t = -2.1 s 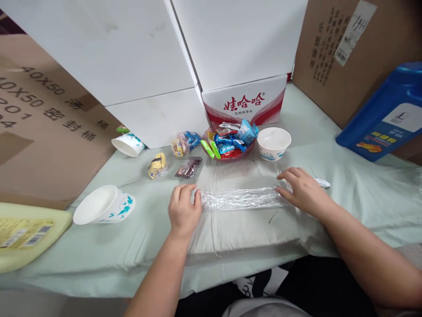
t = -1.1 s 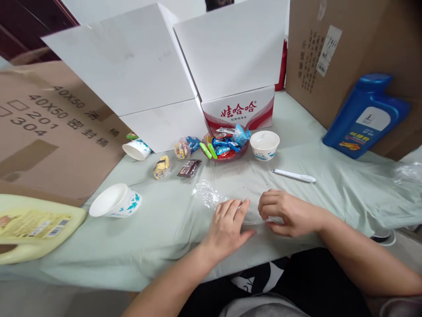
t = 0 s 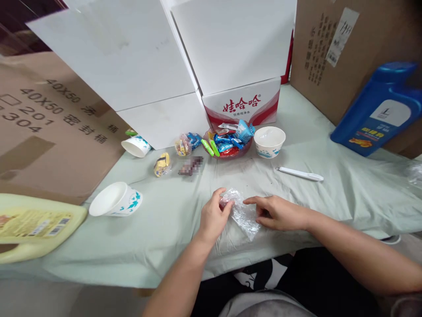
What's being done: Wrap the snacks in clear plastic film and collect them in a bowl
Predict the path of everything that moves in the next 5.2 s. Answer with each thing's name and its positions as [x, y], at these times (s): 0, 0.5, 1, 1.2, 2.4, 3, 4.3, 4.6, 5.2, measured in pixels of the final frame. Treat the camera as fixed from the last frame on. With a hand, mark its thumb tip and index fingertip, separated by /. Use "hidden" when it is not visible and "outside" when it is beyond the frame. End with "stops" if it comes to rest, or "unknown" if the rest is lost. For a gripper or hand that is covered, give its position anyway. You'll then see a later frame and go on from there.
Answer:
clear plastic film: [242, 214] [243, 213] [250, 215] [251, 214] [248, 214] [261, 118] hidden hidden hidden
clear plastic film: [191, 166] [191, 166] [191, 166] [191, 166] [191, 166] [191, 166] [194, 168] [189, 167] [239, 188]
brown snack packet: [191, 166] [191, 166] [191, 166] [191, 166] [191, 166] [191, 166] [194, 168] [188, 168] [238, 188]
left hand: [230, 202]/[225, 191] [229, 199]/[230, 194] [243, 214]/[253, 213] [240, 218]/[254, 220] [246, 215]/[246, 218] [240, 208]/[239, 214] [194, 176]/[194, 163] [193, 168]/[190, 162] [228, 191]/[231, 185]
right hand: [261, 219]/[243, 204] [261, 239]/[247, 219] [262, 232]/[263, 237] [262, 229]/[259, 233] [252, 217]/[242, 210] [265, 125]/[264, 125] [291, 172]/[287, 169] [288, 171]/[284, 170] [252, 195]/[244, 193]

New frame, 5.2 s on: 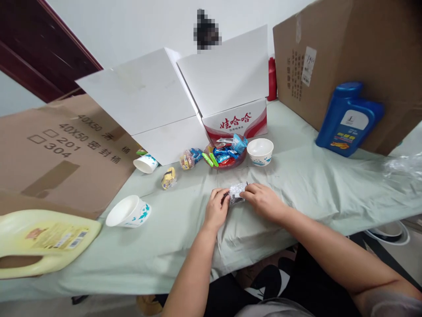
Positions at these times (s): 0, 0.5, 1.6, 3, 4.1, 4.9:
clear plastic film: [236, 193] [243, 200] [242, 193] [243, 199] [241, 206] [239, 211]
brown snack packet: [235, 193] [243, 200] [245, 192] [247, 197] [214, 144] [223, 145]
left hand: [227, 196]/[229, 191] [238, 206]/[244, 201] [223, 196]/[227, 194] [233, 215]/[238, 214] [218, 151]/[213, 143] [231, 194]/[229, 184]
right hand: [248, 198]/[241, 197] [242, 208]/[235, 187] [257, 196]/[248, 187] [262, 218]/[260, 215] [256, 213]/[249, 186] [250, 220]/[247, 189]

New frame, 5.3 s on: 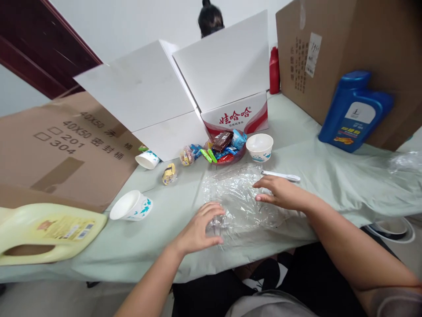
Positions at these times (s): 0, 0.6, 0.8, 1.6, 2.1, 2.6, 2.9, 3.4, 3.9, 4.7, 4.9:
clear plastic film: [237, 201] [234, 199] [236, 200] [235, 197] [240, 198] [235, 200] [235, 197] [236, 190] [234, 198] stops
left hand: [224, 236]/[225, 215] [202, 216]/[204, 222] [204, 211]/[204, 216] [202, 190]/[201, 186] [231, 204]/[235, 195] [230, 206]/[234, 190] [212, 196]/[210, 186] [219, 222]/[217, 214] [204, 199]/[203, 198] [221, 204]/[220, 189] [230, 212]/[228, 193]
right hand: [254, 200]/[251, 189] [275, 212]/[272, 215] [269, 202]/[268, 205] [264, 184]/[265, 183] [262, 178]/[263, 175] [243, 223]/[237, 193] [251, 218]/[250, 183] [269, 199]/[267, 204] [269, 188]/[267, 191] [248, 219]/[240, 193] [259, 205]/[251, 196]

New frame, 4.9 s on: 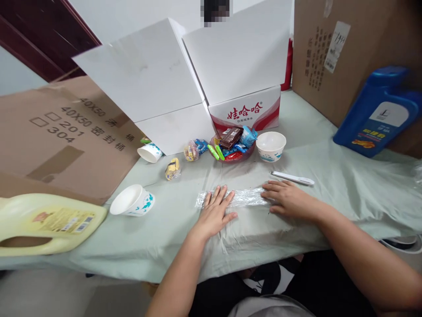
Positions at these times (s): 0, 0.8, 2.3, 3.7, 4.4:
clear plastic film: [240, 197] [264, 205] [254, 202] [255, 194] [262, 194]
white utility knife: [293, 178] [293, 178] [293, 178] [293, 178] [285, 174]
left hand: [236, 213]/[235, 193] [257, 240]/[258, 202] [247, 216]/[251, 216] [250, 213]/[257, 205] [246, 196]/[258, 196]
right hand: [269, 208]/[260, 197] [262, 186]/[259, 183] [261, 222]/[257, 218] [259, 188]/[255, 186] [288, 176]/[285, 169]

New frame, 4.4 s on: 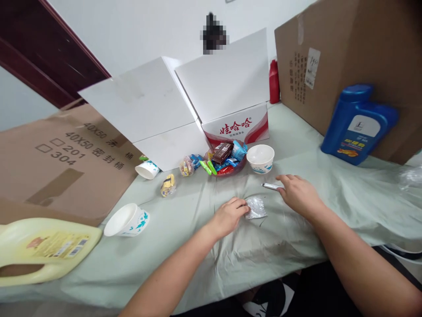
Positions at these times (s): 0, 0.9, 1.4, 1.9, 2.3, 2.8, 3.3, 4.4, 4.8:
clear plastic film: [186, 166] [186, 166] [186, 166] [187, 169] [187, 171] [238, 210] [230, 209] [235, 201] [232, 204]
pink and yellow snack packets: [186, 166] [186, 166] [186, 166] [187, 169] [187, 171] [236, 211] [229, 209] [237, 206] [239, 206]
white utility knife: [274, 187] [277, 187] [275, 187] [274, 187] [269, 188] [276, 188] [284, 188] stops
left hand: [239, 210]/[251, 210] [241, 211]/[252, 212] [264, 157]/[265, 153] [189, 159]/[183, 153] [190, 174]/[180, 163] [230, 198]/[232, 200] [234, 215]/[234, 194] [224, 208]/[227, 204] [226, 227]/[232, 229]
right hand: [278, 188]/[276, 180] [287, 190]/[282, 190] [282, 190]/[278, 189] [276, 192]/[277, 189] [276, 190]/[275, 190] [260, 207]/[251, 207] [238, 219]/[234, 209] [252, 210]/[243, 203] [250, 220]/[246, 201]

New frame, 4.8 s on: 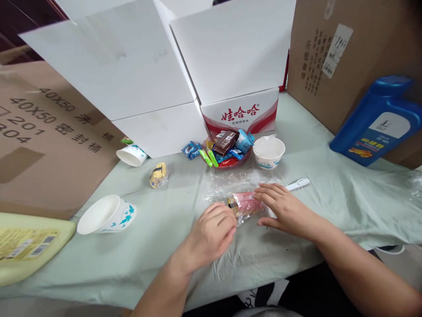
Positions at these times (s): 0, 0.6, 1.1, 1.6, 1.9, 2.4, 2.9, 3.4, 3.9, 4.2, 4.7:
clear plastic film: [237, 203] [238, 219] [232, 210] [231, 214] [231, 216] [236, 221] [231, 212] [226, 208] [232, 210] [228, 208] [229, 208]
pink and yellow snack packets: [245, 204] [241, 201] [188, 129] [210, 139] stops
left hand: [232, 229]/[239, 232] [237, 209]/[239, 191] [188, 135]/[181, 126] [193, 130]/[193, 132] [231, 272]/[232, 243] [207, 228]/[204, 228] [205, 210]/[204, 206] [188, 198]/[183, 190] [232, 228]/[234, 206] [207, 232]/[206, 206] [187, 235]/[193, 233]
right hand: [258, 220]/[253, 199] [269, 213]/[272, 206] [268, 210]/[272, 205] [268, 212]/[266, 205] unknown

